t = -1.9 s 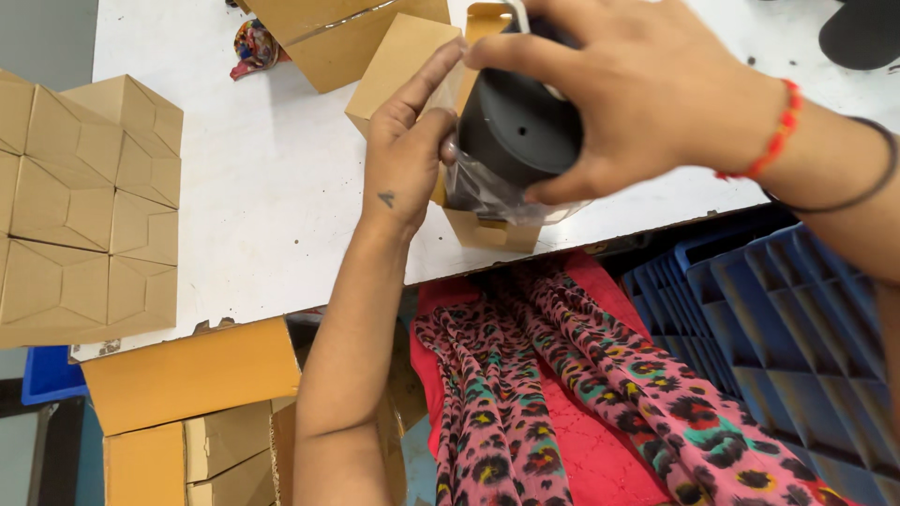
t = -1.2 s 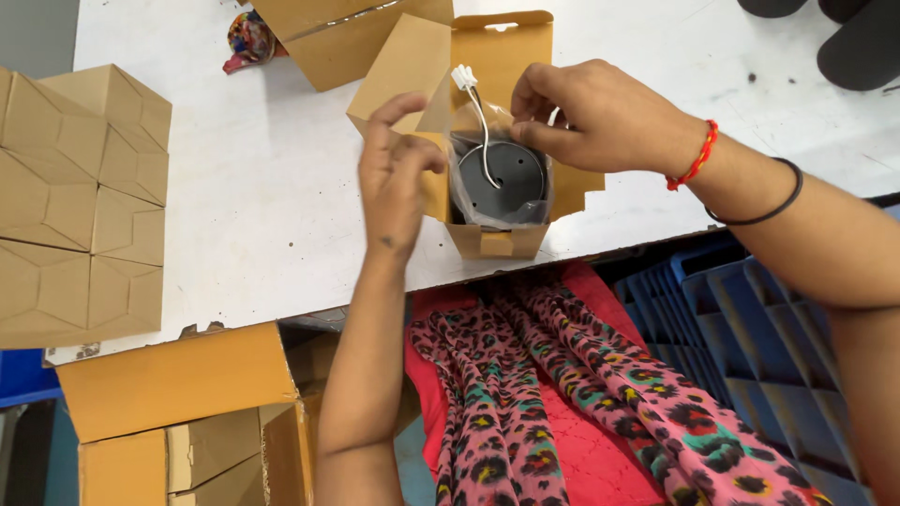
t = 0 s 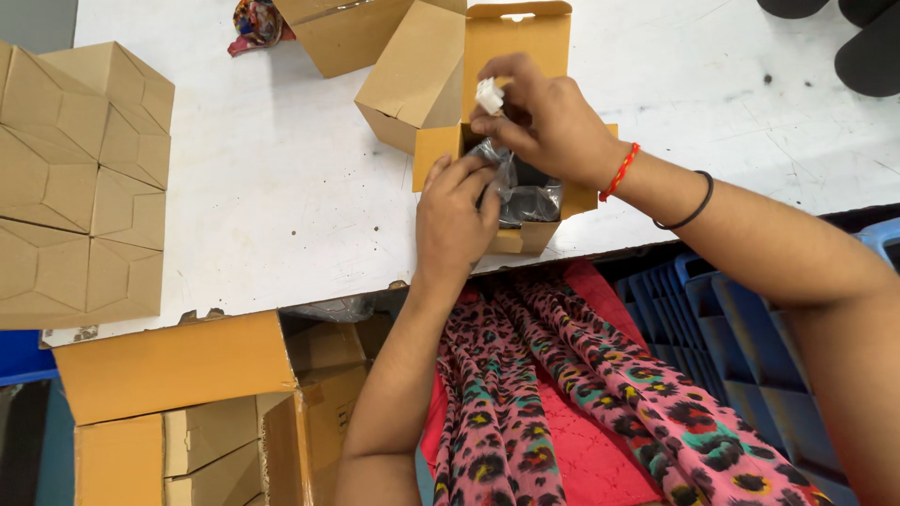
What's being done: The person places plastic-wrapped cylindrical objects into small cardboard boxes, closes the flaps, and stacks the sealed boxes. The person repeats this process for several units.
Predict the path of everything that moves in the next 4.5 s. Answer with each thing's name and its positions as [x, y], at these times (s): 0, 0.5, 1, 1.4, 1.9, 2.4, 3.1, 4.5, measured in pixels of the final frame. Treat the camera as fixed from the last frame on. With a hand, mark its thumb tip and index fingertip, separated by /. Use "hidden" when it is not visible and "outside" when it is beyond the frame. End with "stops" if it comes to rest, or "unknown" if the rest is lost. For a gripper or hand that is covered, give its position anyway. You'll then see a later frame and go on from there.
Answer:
small cardboard box (first): [509, 190] [509, 190] [509, 196] [502, 194] [511, 194] [509, 197] [504, 202] [512, 218]
black cylinder with white wire (first): [523, 183] [515, 184] [512, 196] [508, 181] [514, 187] [498, 192] [515, 197] hidden
clear plastic bag (first): [520, 190] [510, 189] [521, 210] [516, 178] [511, 191] [487, 190] [518, 200] hidden
left hand: [494, 186]/[496, 169] [480, 191]/[473, 185] [503, 219]/[492, 199] [503, 186]/[488, 177] [509, 186]/[504, 128] [412, 188]/[412, 166] [493, 196]/[460, 146] [489, 264]/[473, 197]
right hand: [484, 125]/[487, 82] [512, 141]/[498, 131] [490, 168]/[485, 158] [572, 219]/[544, 119] [531, 177]/[521, 157] [528, 231]/[504, 194] [595, 161]/[572, 143] [559, 258]/[558, 247]

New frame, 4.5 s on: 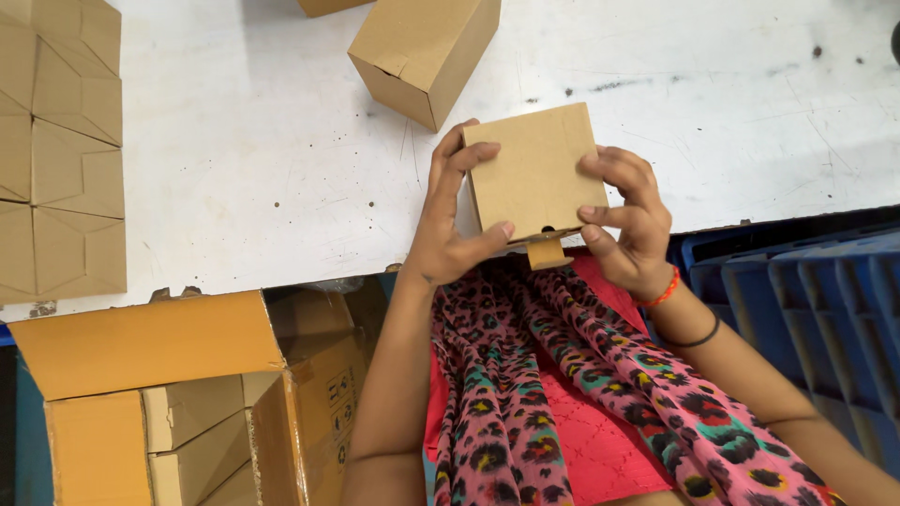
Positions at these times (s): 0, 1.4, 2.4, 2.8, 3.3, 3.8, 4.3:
small cardboard box (first): [534, 176] [542, 181] [535, 173] [534, 177] [538, 170] [514, 154] [412, 154]
left hand: [508, 227]/[494, 151] [531, 203]/[529, 170] [523, 187]/[520, 159] [537, 240]/[520, 161] [546, 232]/[514, 162] [518, 199]/[462, 138] [339, 173]/[308, 149]
right hand: [586, 222]/[586, 210] [555, 258]/[559, 229] [539, 246]/[544, 220] [546, 249]/[525, 152] [554, 232]/[541, 131] [548, 199]/[540, 151] [444, 218]/[460, 124]

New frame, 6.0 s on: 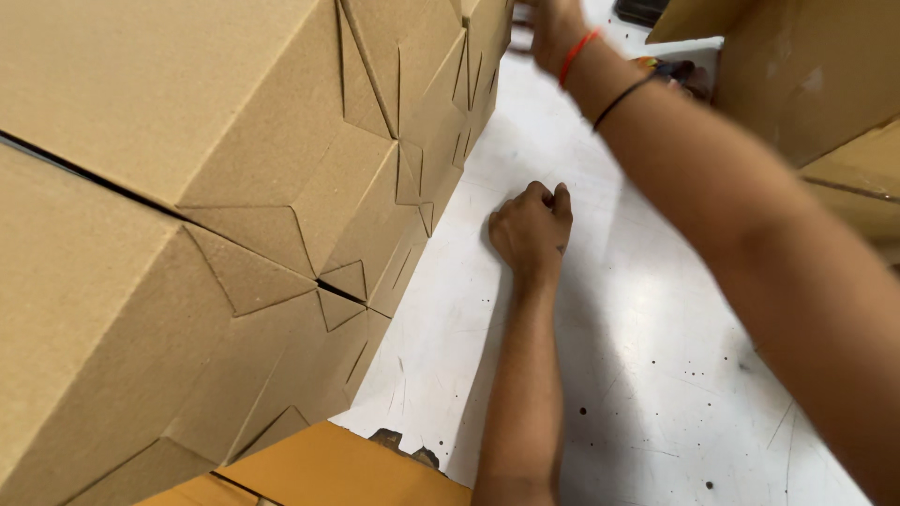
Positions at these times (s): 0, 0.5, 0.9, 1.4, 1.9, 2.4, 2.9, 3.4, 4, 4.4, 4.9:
small cardboard box (second): [872, 321] [872, 321] [872, 321] [872, 321] [872, 321] [872, 321] [872, 321] [872, 321] [876, 324] [875, 438] outside
left hand: [562, 187]/[548, 208] [577, 189]/[562, 211] [573, 194]/[561, 211] [560, 204]/[549, 213] [548, 310]/[532, 309] outside/[729, 500] outside outside outside [771, 471]/[872, 433] [845, 487]/[861, 412]
right hand: outside outside/[480, 15] outside/[494, 2] outside/[730, 494] [868, 434]/outside outside outside/[894, 441] [851, 498]/[850, 484] outside outside outside

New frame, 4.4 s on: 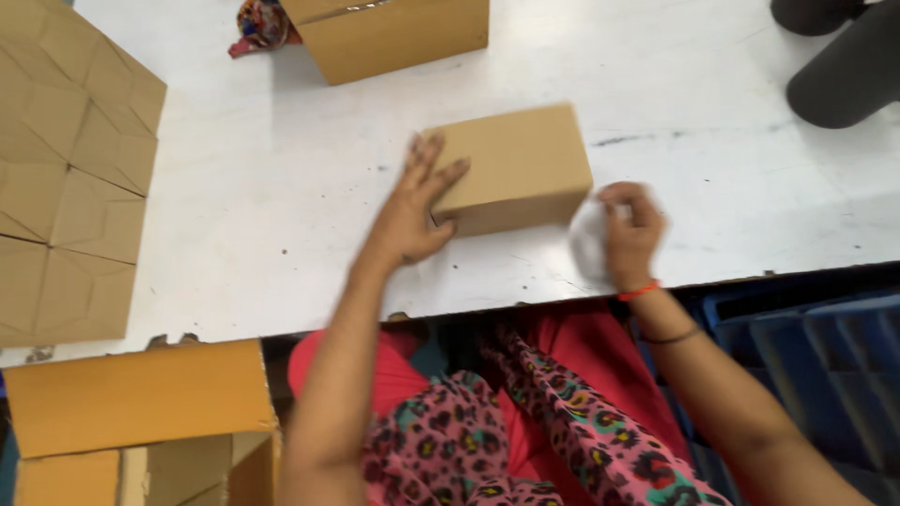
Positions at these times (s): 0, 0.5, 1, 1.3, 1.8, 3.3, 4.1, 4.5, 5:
small cardboard box (second): [506, 169] [521, 185] [537, 179] [516, 184] [516, 184] [516, 184] [516, 184] [516, 184] [500, 193]
left hand: [454, 223]/[468, 160] [460, 200]/[442, 148] [523, 168]/[519, 151] [398, 210]/[373, 175] [297, 401]/[301, 405] [377, 303]/[372, 300] [362, 331]/[360, 319] [317, 340]/[319, 333] [465, 150]/[458, 124]
right hand: [607, 196]/[605, 194] [521, 232]/[526, 139] [519, 275]/[600, 199] [550, 249]/[624, 176] [577, 204]/[592, 172] [584, 215]/[584, 201] [582, 209]/[579, 193] [568, 224]/[568, 206] [567, 244]/[581, 210]

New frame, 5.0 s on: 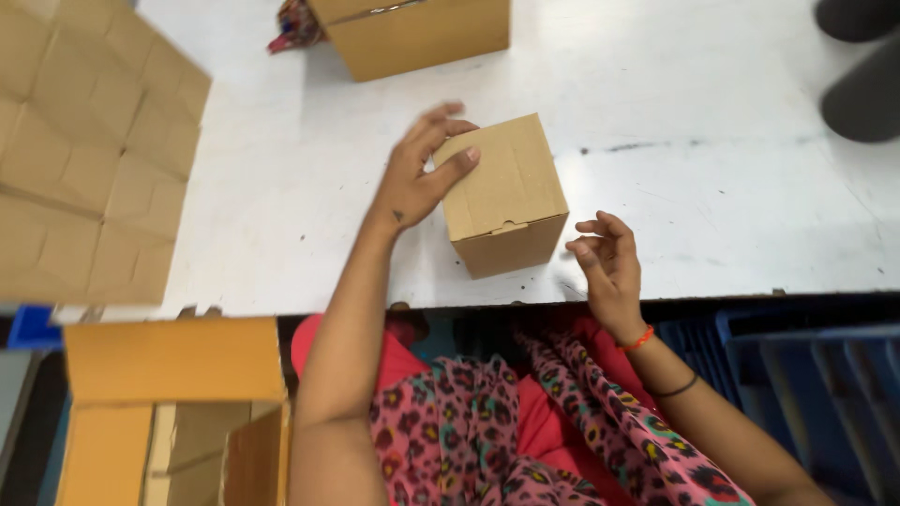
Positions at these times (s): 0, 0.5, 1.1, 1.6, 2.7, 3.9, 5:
small cardboard box (second): [503, 194] [519, 201] [519, 201] [550, 208] [536, 209] [540, 202] [506, 223]
clear plastic bag (second): hidden hidden hidden hidden [556, 224] [554, 175] [525, 179]
left hand: [472, 150]/[468, 123] [466, 169]/[485, 157] [464, 176]/[485, 163] [555, 261]/[529, 152] [491, 159]/[485, 155] [523, 168]/[519, 163] [477, 170]/[480, 139]
right hand: [577, 249]/[595, 214] [536, 276]/[538, 229] [587, 269]/[603, 226] [540, 292]/[552, 283] [583, 310]/[591, 269] [606, 135]/[613, 108] [580, 199]/[582, 190]

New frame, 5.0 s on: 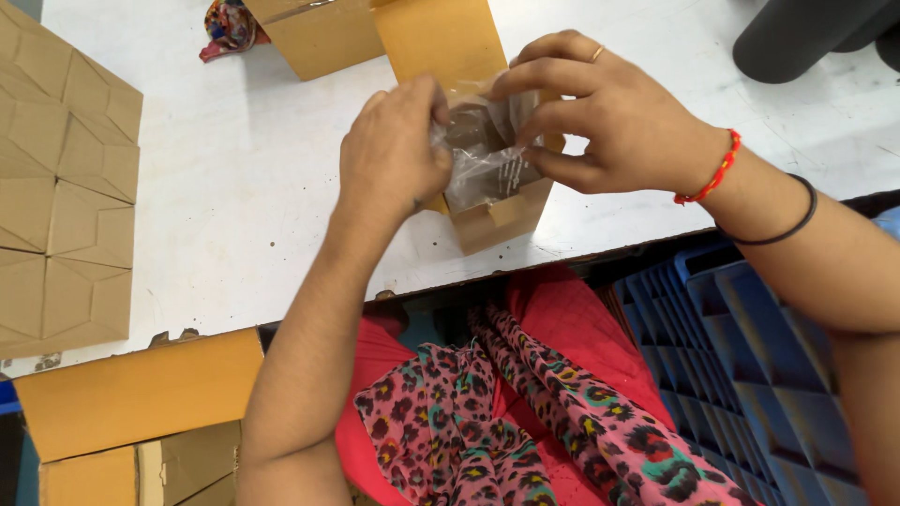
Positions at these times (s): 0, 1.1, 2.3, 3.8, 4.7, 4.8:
small cardboard box (second): [492, 169] [492, 169] [492, 169] [492, 169] [448, 193] [449, 194]
black cylinder with white wire (second): [795, 34] [798, 27] hidden [449, 196] [461, 200] [461, 204]
clear plastic bag (second): [485, 148] [468, 177] [475, 172] [456, 199] [496, 209] [492, 215]
left hand: [438, 146]/[437, 116] [444, 115]/[421, 109] [431, 45]/[430, 65] [378, 149]/[350, 121] [501, 244]/[476, 199] [496, 232]/[476, 204]
right hand: [539, 156]/[539, 146] outside unknown

